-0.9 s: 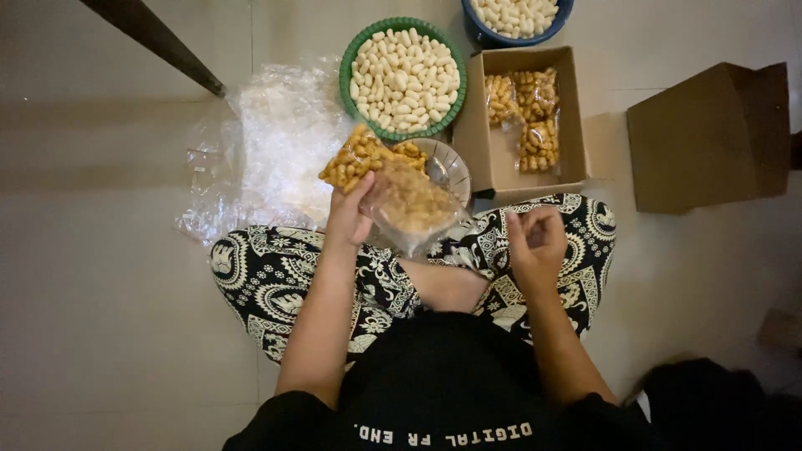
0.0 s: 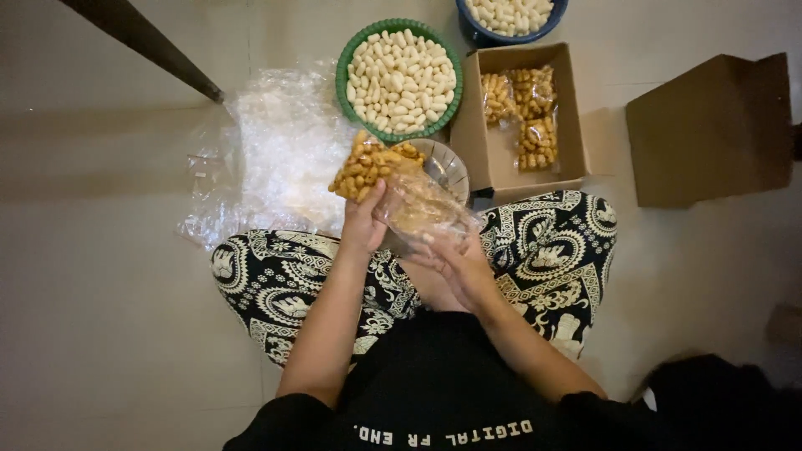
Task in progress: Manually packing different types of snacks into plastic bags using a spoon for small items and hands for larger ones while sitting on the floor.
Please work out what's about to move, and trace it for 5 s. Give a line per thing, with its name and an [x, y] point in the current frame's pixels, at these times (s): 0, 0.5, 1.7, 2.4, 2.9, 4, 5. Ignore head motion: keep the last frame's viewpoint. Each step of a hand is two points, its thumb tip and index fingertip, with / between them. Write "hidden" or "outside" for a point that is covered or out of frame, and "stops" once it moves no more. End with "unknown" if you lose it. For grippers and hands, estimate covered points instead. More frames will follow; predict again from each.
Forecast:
clear plastic bag of orange snacks: [376, 182] [363, 176] [410, 197] [431, 208] [432, 198] [435, 183] [447, 247]
left hand: [379, 182]/[369, 168] [367, 174]/[358, 162] [410, 218]/[403, 181] [419, 246]/[429, 212] [421, 216]/[406, 241] [434, 215]/[407, 237] [410, 223]/[421, 220]
right hand: [430, 236]/[455, 206] [489, 220]/[492, 204] [451, 237]/[442, 232] [446, 244]/[454, 190] [457, 227]/[462, 250] [451, 211]/[480, 203] [469, 227]/[463, 224]

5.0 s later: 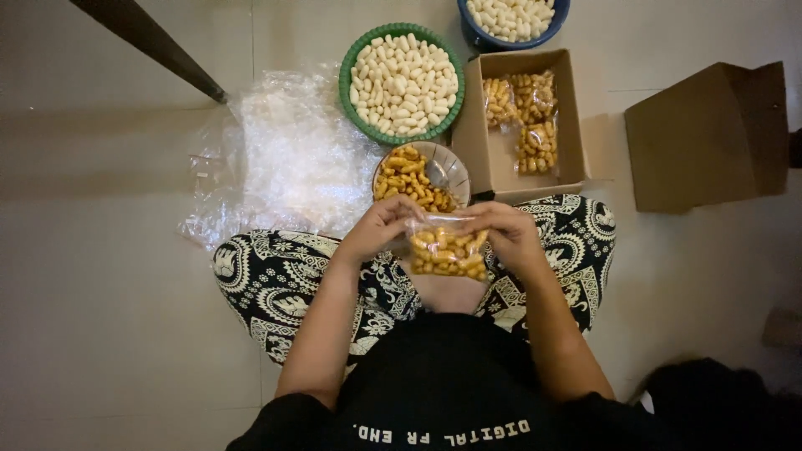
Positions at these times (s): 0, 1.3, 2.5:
clear plastic bag of orange snacks: [447, 248] [434, 190] [437, 235]
left hand: [411, 224]/[422, 221] [419, 209]/[414, 210] [399, 217]/[414, 207]
right hand: [470, 228]/[464, 226] [454, 215]/[457, 213] [472, 231]/[459, 214]

